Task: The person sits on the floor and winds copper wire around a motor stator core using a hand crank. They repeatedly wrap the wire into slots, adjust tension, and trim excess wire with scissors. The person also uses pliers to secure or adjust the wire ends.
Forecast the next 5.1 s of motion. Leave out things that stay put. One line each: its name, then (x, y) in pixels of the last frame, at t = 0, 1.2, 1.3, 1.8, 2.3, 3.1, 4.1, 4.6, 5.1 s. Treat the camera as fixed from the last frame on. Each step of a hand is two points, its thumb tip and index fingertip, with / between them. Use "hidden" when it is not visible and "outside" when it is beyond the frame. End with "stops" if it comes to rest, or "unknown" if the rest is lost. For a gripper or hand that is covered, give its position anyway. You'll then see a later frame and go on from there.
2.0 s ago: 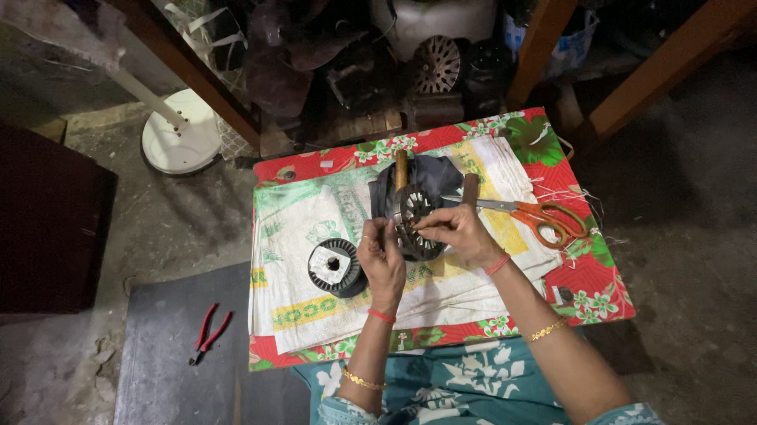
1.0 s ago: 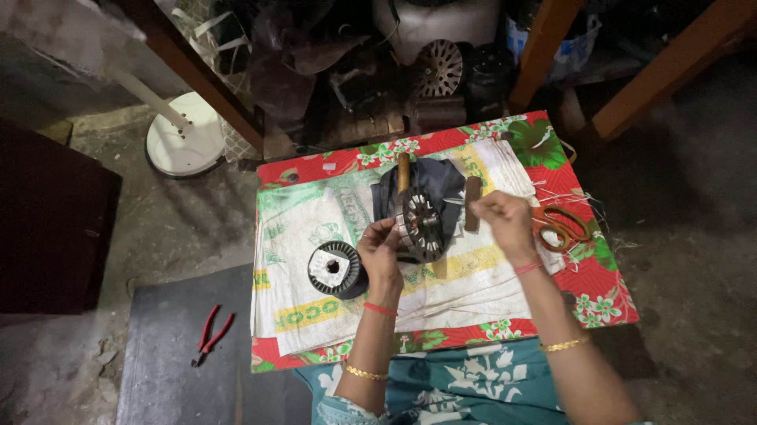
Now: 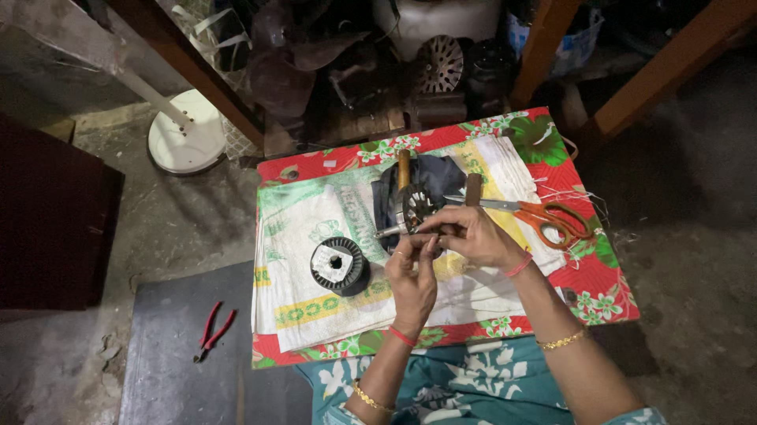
thin copper wire strand: (416, 233) (410, 226) (409, 225) (424, 218) (433, 206) (499, 221) (444, 228) (418, 232) (407, 229)
left hand: (432, 241)/(434, 240) (394, 225)/(396, 231) (391, 224)/(393, 229) (386, 221)/(388, 229) (394, 221)/(395, 224) (457, 239)/(458, 222) (439, 242)/(443, 234) (443, 249)/(445, 242) (393, 230)/(398, 233)
right hand: (437, 241)/(423, 229) (424, 232)/(422, 224) (426, 232)/(422, 224) (436, 220)/(436, 221) (443, 204)/(447, 208) (517, 224)/(516, 223) (497, 214)/(495, 181) (437, 240)/(421, 228) (422, 230)/(421, 225)

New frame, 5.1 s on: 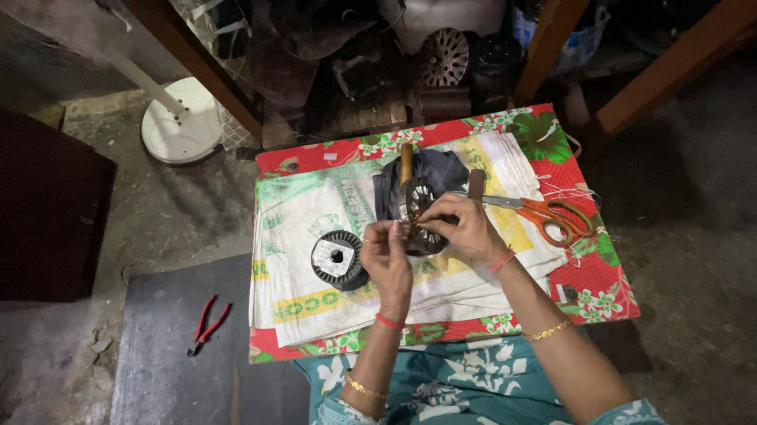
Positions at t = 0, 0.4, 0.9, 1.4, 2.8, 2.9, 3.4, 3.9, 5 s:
thin copper wire strand: (410, 224) (408, 220) (407, 217) (408, 224) (463, 220) (467, 231) (418, 224) (409, 222) (411, 209)
left hand: (397, 226)/(401, 228) (388, 217)/(392, 221) (385, 211)/(390, 214) (387, 211)/(392, 216) (436, 233)/(437, 209) (452, 236)/(456, 213) (425, 234)/(427, 235) (385, 220)/(389, 221) (389, 210)/(391, 213)
right hand: (426, 226)/(425, 221) (424, 227)/(422, 223) (420, 223)/(422, 220) (421, 229)/(420, 222) (481, 222)/(481, 222) (478, 234)/(478, 232) (435, 230)/(427, 222) (424, 225)/(424, 221) (428, 210)/(426, 210)

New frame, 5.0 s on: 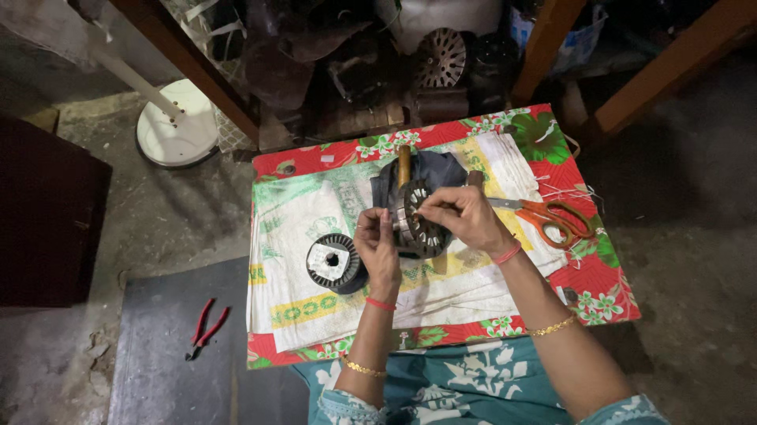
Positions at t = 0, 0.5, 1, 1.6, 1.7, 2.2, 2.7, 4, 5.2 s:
thin copper wire strand: (409, 211) (440, 208) (486, 216) (418, 232) (418, 231) (409, 225) (419, 215) (485, 219) (407, 223)
left hand: (387, 212)/(389, 216) (398, 215)/(400, 217) (448, 230)/(443, 208) (431, 244)/(433, 245) (419, 238)/(422, 240) (391, 219)/(393, 225) (388, 215)/(391, 223) (452, 231)/(450, 205) (391, 219)/(393, 223)
right hand: (426, 213)/(425, 213) (452, 208)/(454, 209) (500, 219)/(500, 218) (432, 236)/(425, 228) (431, 237)/(426, 230) (425, 228)/(424, 222) (434, 217)/(436, 218) (498, 222)/(499, 227) (425, 226)/(422, 220)

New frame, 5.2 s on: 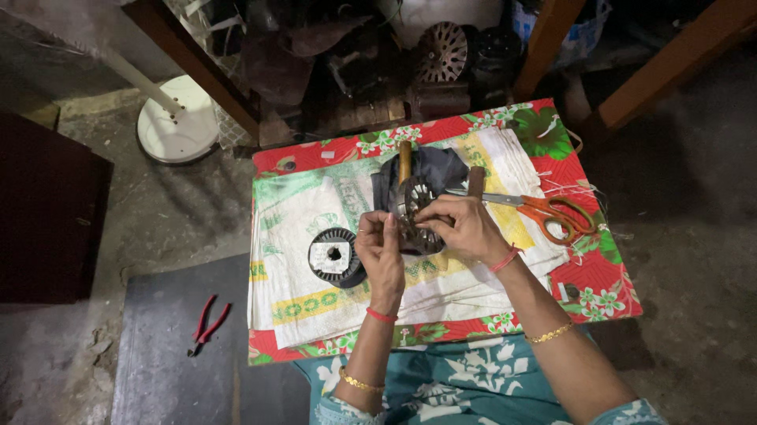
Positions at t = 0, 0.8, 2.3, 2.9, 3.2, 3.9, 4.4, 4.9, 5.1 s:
black wire spool with white label: (336, 256) (336, 256) (336, 256) (336, 256) (342, 253) (351, 260) (343, 273) stops
thin copper wire strand: (407, 221) (406, 213) (454, 219) (448, 223) stops
left hand: (390, 218)/(392, 222) (390, 211)/(392, 220) (405, 284)/(406, 275) (357, 299)/(358, 286) (349, 296)/(350, 278) (340, 288)/(330, 279) (370, 229)/(340, 233) (312, 233)/(290, 229) (336, 204)/(319, 202)
right hand: (424, 224)/(421, 218) (418, 214)/(421, 215) (465, 221)/(464, 225) (456, 227)/(456, 231) stops

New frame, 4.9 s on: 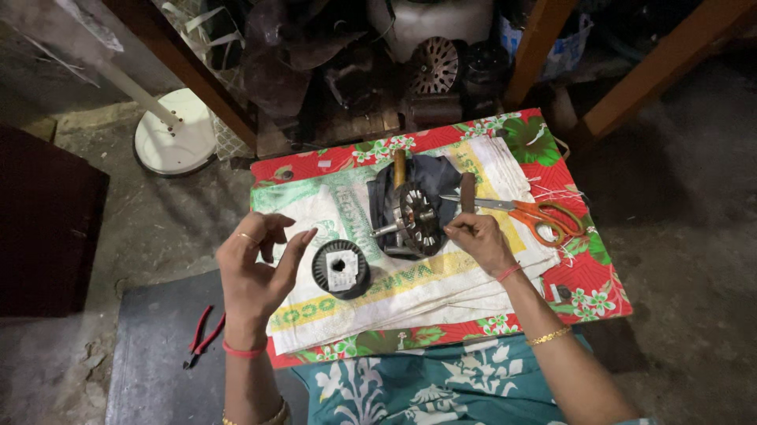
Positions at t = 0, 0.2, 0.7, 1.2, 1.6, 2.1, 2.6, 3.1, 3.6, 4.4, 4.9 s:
thin copper wire strand: (440, 228) (439, 228) (441, 227) (440, 228) (440, 228) (440, 228) (440, 227) (441, 228) (440, 227) (441, 225) (462, 245)
left hand: (310, 234)/(289, 230) (333, 205)/(317, 203) (243, 294)/(231, 265) (357, 325)/(371, 311) (325, 269)/(312, 259) (320, 293)/(320, 294) (300, 242)/(304, 250) (200, 274)/(210, 270) (354, 260)/(360, 266) (445, 356)/(407, 348) (450, 266)/(456, 233)
right hand: (447, 232)/(448, 236) (447, 233)/(448, 236) (449, 231)/(450, 236) (446, 230)/(448, 236) (446, 231)/(447, 235) (448, 232)/(448, 235) (447, 231)/(447, 234) (447, 232)/(448, 234) (447, 231)/(449, 234) (448, 230)/(449, 233) (472, 253)/(466, 250)

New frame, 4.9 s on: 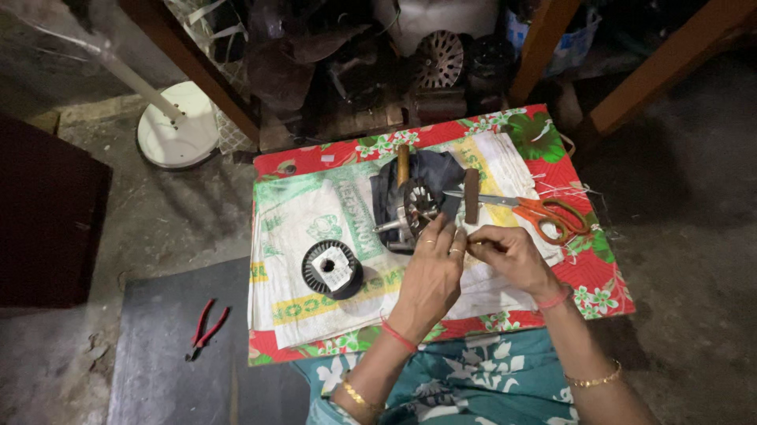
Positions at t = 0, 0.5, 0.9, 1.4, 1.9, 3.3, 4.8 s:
thin copper wire strand: (466, 241) (424, 231) (407, 222) (407, 219) (407, 208) (412, 232) (406, 203)
left hand: (454, 262)/(460, 229) (437, 248)/(438, 240) (397, 225)/(404, 227) (392, 215)/(395, 220) (385, 212)/(391, 218) (413, 239)/(415, 238) (385, 211)/(387, 214)
right hand: (475, 249)/(469, 246) (442, 238)/(430, 225) (426, 227)/(421, 220) (424, 227)/(418, 219) (420, 209)/(423, 210) (423, 239)/(417, 230) (419, 200)/(424, 204)

